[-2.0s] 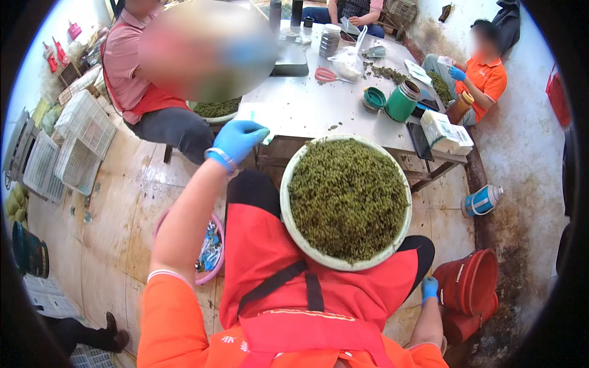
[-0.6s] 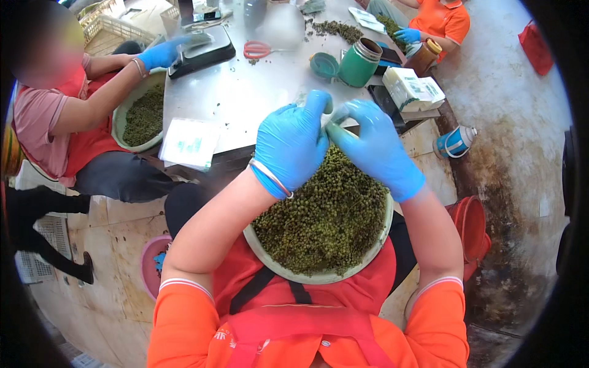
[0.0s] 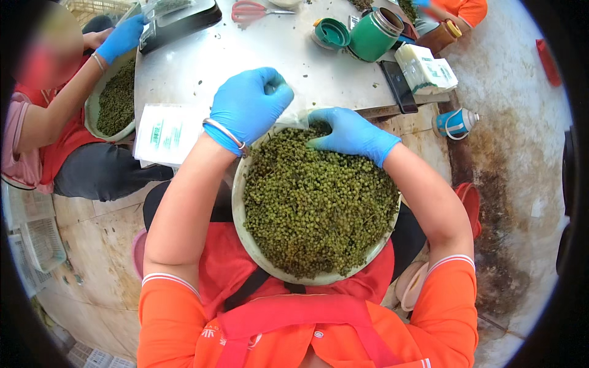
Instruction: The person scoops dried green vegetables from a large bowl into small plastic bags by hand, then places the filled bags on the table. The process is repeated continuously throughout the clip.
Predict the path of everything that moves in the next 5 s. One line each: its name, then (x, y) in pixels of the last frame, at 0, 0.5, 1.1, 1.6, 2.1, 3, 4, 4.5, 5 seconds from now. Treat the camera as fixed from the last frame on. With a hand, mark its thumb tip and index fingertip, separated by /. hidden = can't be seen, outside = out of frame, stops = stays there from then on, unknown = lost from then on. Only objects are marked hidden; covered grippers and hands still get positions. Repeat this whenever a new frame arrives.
small clear plastic bag: (293, 114) (282, 121) (317, 132) (320, 125) (315, 138) (331, 130) (320, 107) (292, 90) (310, 111)
left hand: (285, 88)/(277, 87) (286, 98)/(287, 98) (306, 112)/(304, 107) (315, 123)/(315, 114) (305, 115)/(304, 109) (317, 113)/(317, 107) (312, 128)/(316, 94) (297, 107)/(293, 81) (299, 129)/(302, 94)
right hand: (311, 146)/(308, 124) (330, 135)/(325, 125) (327, 123)/(333, 108) (328, 132)/(326, 113) (325, 131)/(332, 119) (325, 116)/(336, 107) (349, 100)/(351, 94) (349, 110)/(345, 91) (354, 112)/(352, 98)

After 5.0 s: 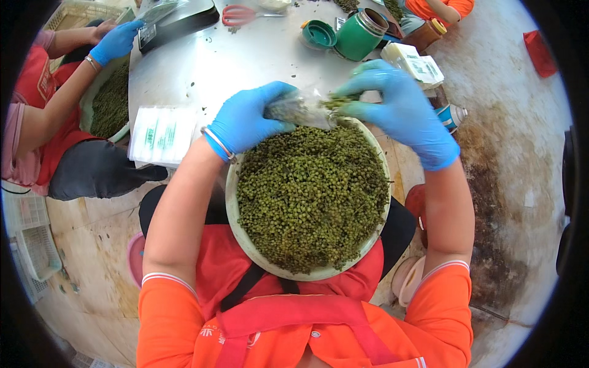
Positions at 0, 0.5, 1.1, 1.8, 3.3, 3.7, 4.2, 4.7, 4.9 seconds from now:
small clear plastic bag: (299, 109) (301, 103) (301, 101) (193, 69) (186, 73) stops
small clear plastic bag: hidden hidden hidden hidden (267, 102) (278, 120) (297, 125) (311, 124) (317, 115)
left hand: (289, 126)/(291, 93) (300, 129)/(300, 92) (300, 124)/(297, 84) (181, 65)/(169, 61) (267, 102)/(268, 95) (272, 108)/(272, 104) (290, 111)/(288, 110) (306, 122)/(305, 115) (307, 125)/(308, 118)
right hand: (341, 107)/(339, 94) (314, 123)/(307, 108) (305, 112)/(291, 105) (301, 144)/(300, 123) (309, 148)/(294, 125) (308, 147)/(295, 132) (342, 126)/(328, 114) (318, 138)/(333, 110) (318, 130)/(327, 110)

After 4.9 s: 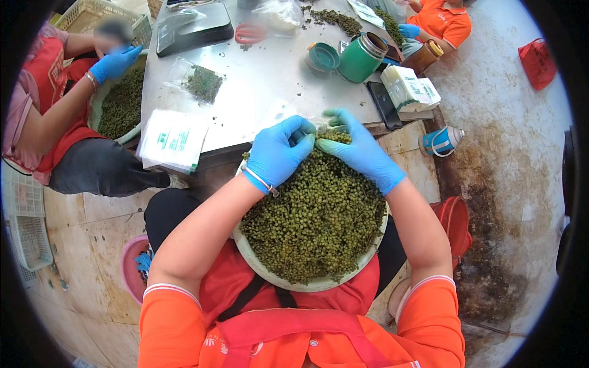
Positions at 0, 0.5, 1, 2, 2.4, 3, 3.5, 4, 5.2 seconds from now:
small clear plastic bag: (319, 131) (313, 140) (325, 144) (316, 118) (317, 114) (321, 116) (314, 116) (215, 76) (205, 85)
left hand: (310, 139)/(311, 133) (306, 137)/(305, 130) (321, 133)/(322, 126) (314, 138)/(313, 111) (311, 133)/(311, 102) (306, 138)/(306, 108) (310, 130)/(310, 93) (209, 73)/(202, 73) (279, 118)/(281, 107)
right hand: (320, 144)/(329, 127) (321, 155)/(326, 139) (322, 133)/(332, 128) (350, 123)/(351, 110) (340, 141)/(328, 117) (324, 141)/(313, 124) (321, 126)/(313, 116) (310, 161)/(308, 132) (310, 136)/(310, 125)

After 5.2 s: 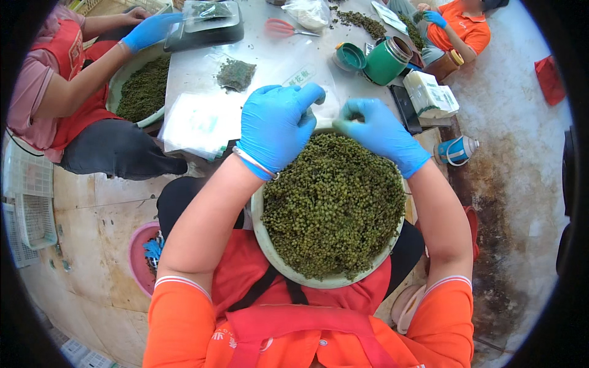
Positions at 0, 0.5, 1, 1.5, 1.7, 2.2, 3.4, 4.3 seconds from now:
small clear plastic bag: (313, 90) (306, 137) (322, 134) (336, 135) (339, 133) (325, 121) (347, 107) (344, 105)
left hand: (312, 111)/(315, 100) (302, 118)/(300, 118) (320, 120)/(318, 119) (335, 131)/(332, 124) (335, 130)/(334, 124) (341, 137)/(342, 130) (354, 126)/(355, 113) (331, 121)/(336, 92)
right hand: (338, 132)/(338, 122) (336, 160)/(322, 136) (360, 140)/(353, 127) (344, 145)/(354, 131) (343, 147)/(347, 131) (342, 143)/(346, 131) (357, 121)/(358, 111) (371, 131)/(366, 106)

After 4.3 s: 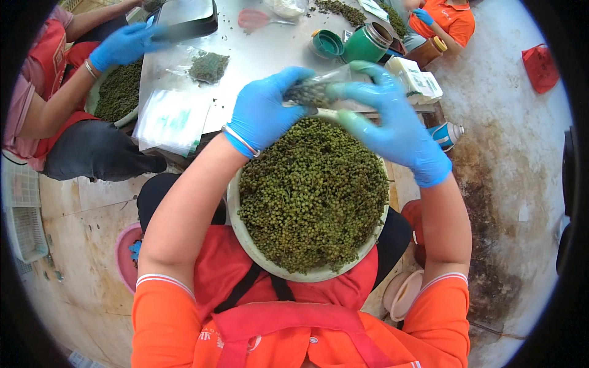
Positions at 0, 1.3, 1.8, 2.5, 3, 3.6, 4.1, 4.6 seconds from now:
small clear plastic bag: (316, 91) (316, 103) (310, 106) (315, 107) (322, 108) (250, 70) (167, 6) (167, 6)
left hand: (303, 108)/(308, 79) (304, 126)/(311, 88) (302, 128)/(307, 101) (308, 127)/(311, 97) (313, 128)/(317, 94) (252, 56)/(249, 49) (192, 71)/(167, 61) (199, 110)/(194, 108)
right hand: (345, 117)/(339, 91) (326, 146)/(318, 115) (355, 115)/(357, 98) (342, 137)/(338, 115) (322, 134)/(312, 113) (308, 87)/(307, 70) (300, 155)/(289, 144) (306, 144)/(296, 125)

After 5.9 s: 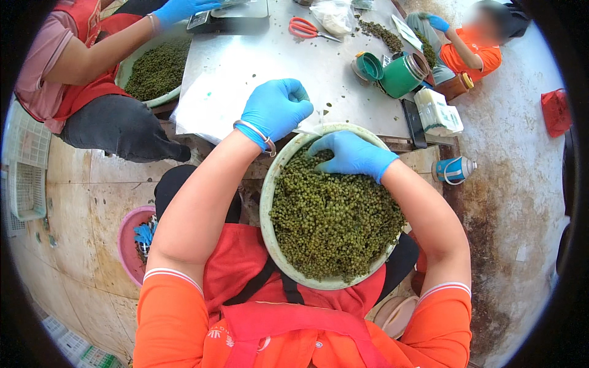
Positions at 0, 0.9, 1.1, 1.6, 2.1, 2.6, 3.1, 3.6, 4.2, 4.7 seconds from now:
small clear plastic bag: (306, 127) (351, 148) (357, 148) (361, 149) (350, 141) (361, 153) (359, 142) (377, 133) (373, 126) (386, 153)
left hand: (304, 107)/(304, 105) (351, 134)/(347, 130) (355, 138)/(351, 132) (359, 144)/(359, 138) (352, 135)/(353, 129) (362, 138)/(367, 131) (360, 125)/(365, 118) (374, 144)/(378, 136) (379, 150)/(385, 144) (368, 152)/(389, 119)
right hand: (321, 170)/(311, 155) (379, 148)/(377, 143) (366, 157)/(373, 142) (363, 155)/(368, 140) (362, 165)/(379, 136) (372, 142)/(389, 127) (375, 149)/(386, 131) (373, 145)/(384, 141) (378, 142)/(379, 134) (387, 145)/(398, 138)

